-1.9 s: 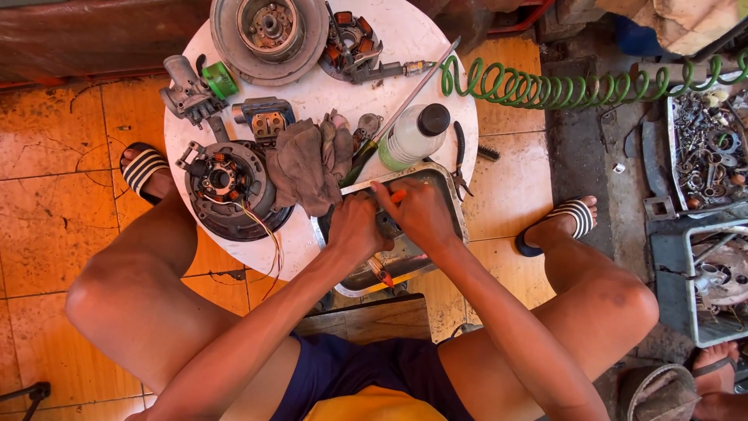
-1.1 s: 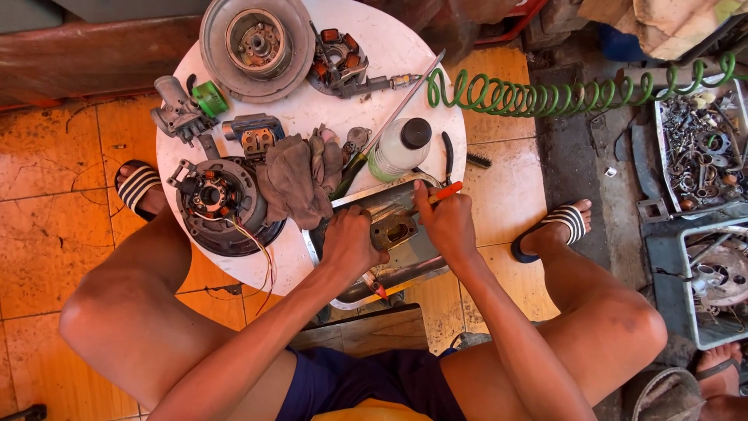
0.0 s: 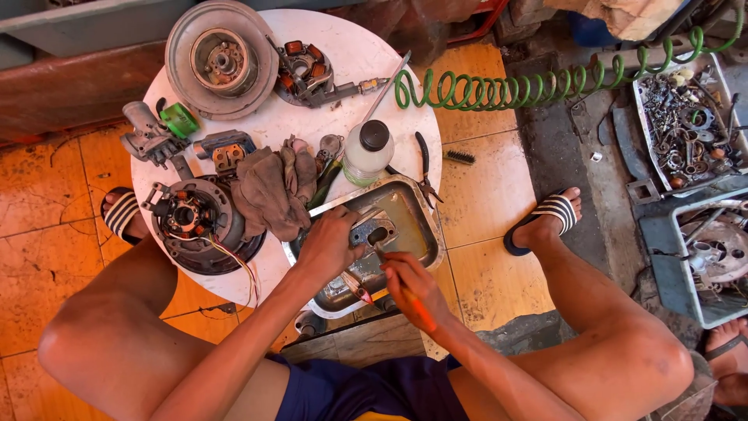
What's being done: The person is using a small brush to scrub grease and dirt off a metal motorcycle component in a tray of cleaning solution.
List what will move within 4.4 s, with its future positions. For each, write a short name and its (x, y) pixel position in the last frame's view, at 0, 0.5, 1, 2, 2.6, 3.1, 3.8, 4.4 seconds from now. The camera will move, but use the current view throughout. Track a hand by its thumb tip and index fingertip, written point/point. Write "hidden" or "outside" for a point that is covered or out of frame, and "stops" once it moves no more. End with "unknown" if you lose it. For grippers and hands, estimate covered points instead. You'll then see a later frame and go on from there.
orange-handled paintbrush: (404, 290) (409, 284) (432, 256) (415, 277) (446, 247) (440, 258) (429, 273) (427, 261)
right hand: (386, 269)/(379, 268) (387, 258)/(381, 260) (415, 233)/(409, 241) (398, 256)/(391, 258) (429, 229)/(434, 219) (426, 238)/(415, 254) (416, 246)/(405, 265) (412, 236)/(406, 253)

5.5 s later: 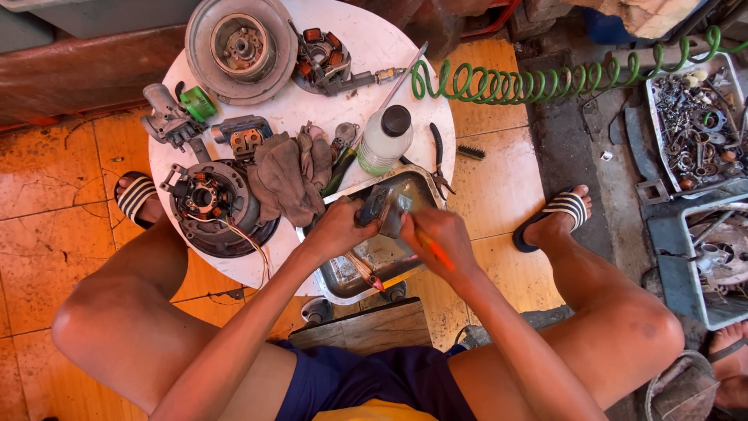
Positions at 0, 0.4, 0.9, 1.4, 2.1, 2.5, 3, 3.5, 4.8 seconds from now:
orange-handled paintbrush: (425, 240) (421, 259) (422, 265) (431, 260) (438, 234) (436, 246) (433, 233) (444, 238) (447, 221)
left hand: (380, 228)/(361, 224) (377, 223)/(365, 221) (377, 223)/(365, 225) (378, 222)/(367, 220) (377, 221)/(363, 220) (374, 220)/(364, 217) (376, 221)/(362, 220) (377, 216)/(366, 212) (377, 223)/(362, 208)
right hand: (405, 211)/(411, 237) (398, 231)/(410, 254) (401, 241)/(406, 258) (415, 235)/(420, 257) (425, 223)/(433, 253) (416, 215)/(418, 240) (416, 206)/(424, 234) (428, 211)/(428, 244) (434, 201)/(417, 218)

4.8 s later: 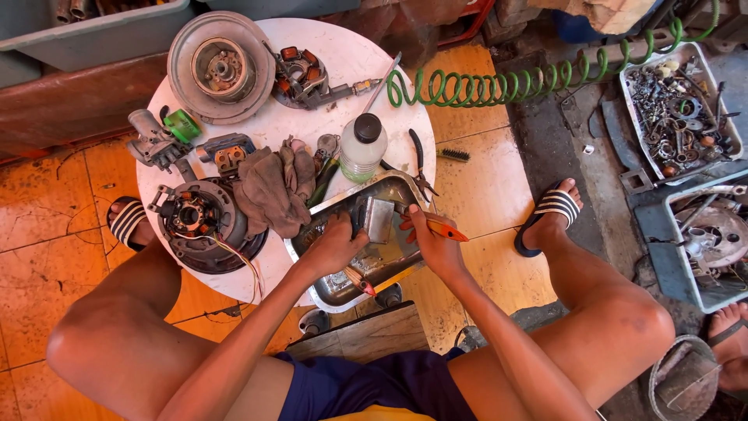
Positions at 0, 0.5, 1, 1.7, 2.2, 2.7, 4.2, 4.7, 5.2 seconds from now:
orange-handled paintbrush: (430, 225) (427, 229) (435, 224) (434, 227) (424, 229) (421, 244) (417, 234) (419, 229) (418, 240)
small blocky metal motorcycle part: (374, 219) (367, 221) (373, 223) (372, 232) stops
left hand: (363, 232)/(349, 219) (353, 234)/(352, 226) (369, 250)/(359, 236) (372, 262)/(360, 261) (357, 230)/(348, 238) (356, 231)/(349, 236) (352, 228)/(354, 240) stops
right hand: (415, 206)/(401, 224) (417, 209)/(388, 219) (428, 206)/(395, 217) (426, 212)/(394, 225) (409, 216)/(407, 240) (395, 219)/(388, 247) (403, 217)/(403, 248) (405, 220)/(405, 248) (398, 224)/(400, 259)

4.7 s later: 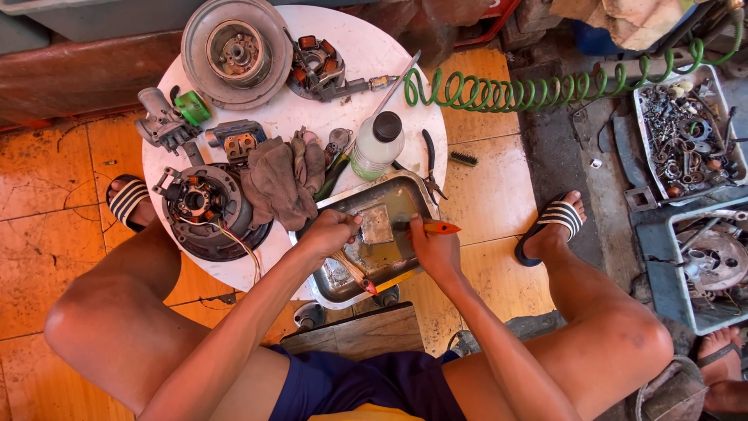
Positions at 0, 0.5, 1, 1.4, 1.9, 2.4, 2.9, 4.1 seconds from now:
orange-handled paintbrush: (429, 227) (428, 237) (421, 244) (442, 215) (419, 244) (435, 226) (432, 230) (445, 237)
left hand: (361, 220)/(362, 231) (363, 221)/(361, 237) (362, 219)/(360, 238) (366, 241)/(351, 216) (379, 248)/(374, 204) (376, 246)/(372, 205) (373, 250)/(370, 208) (355, 247)/(356, 205)
right hand: (416, 216)/(413, 245) (409, 219)/(409, 254) (403, 226)/(408, 249) (416, 214)/(420, 212) (401, 227)/(407, 233) (430, 207)/(416, 223) (414, 212)/(401, 228) (425, 216)/(421, 226)

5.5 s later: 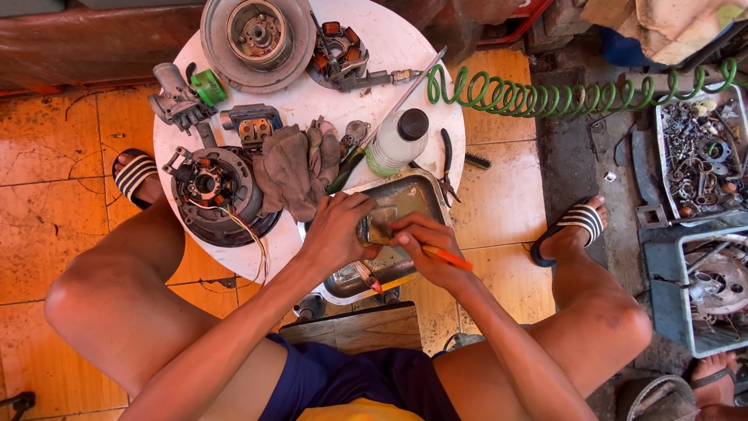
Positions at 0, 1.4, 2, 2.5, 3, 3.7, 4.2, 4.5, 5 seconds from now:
orange-handled paintbrush: (421, 247) (442, 230) (444, 231) (444, 230) (453, 231) (426, 239) (418, 249) (419, 253) (418, 256)
left hand: (377, 254)/(376, 206) (370, 235)/(356, 214) (382, 247)/(369, 227) (390, 239)/(379, 236) (368, 205)/(371, 220) stops
right hand: (401, 233)/(393, 248) (423, 221)/(422, 224) (424, 222)/(422, 224) (425, 217)/(421, 222) (434, 210)/(426, 224) (401, 219)/(394, 226) (393, 234)/(392, 245) (391, 238)/(395, 248) (390, 244)/(396, 253)

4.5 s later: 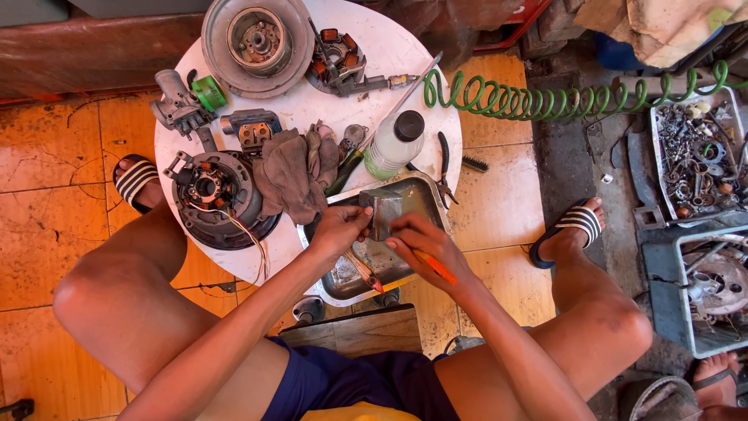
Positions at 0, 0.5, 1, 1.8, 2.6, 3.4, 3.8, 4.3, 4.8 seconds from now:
orange-handled paintbrush: (418, 254) (417, 256) (425, 252) (420, 256) (397, 266) (423, 260) (419, 287) (423, 271) (441, 235)
right hand: (390, 238)/(394, 248) (389, 245)/(395, 253) (399, 232)/(398, 238) (391, 240)/(387, 239) (368, 253)/(380, 249) (397, 244)/(398, 243) (396, 268)/(395, 271) (398, 254)/(392, 261) (427, 212)/(412, 229)

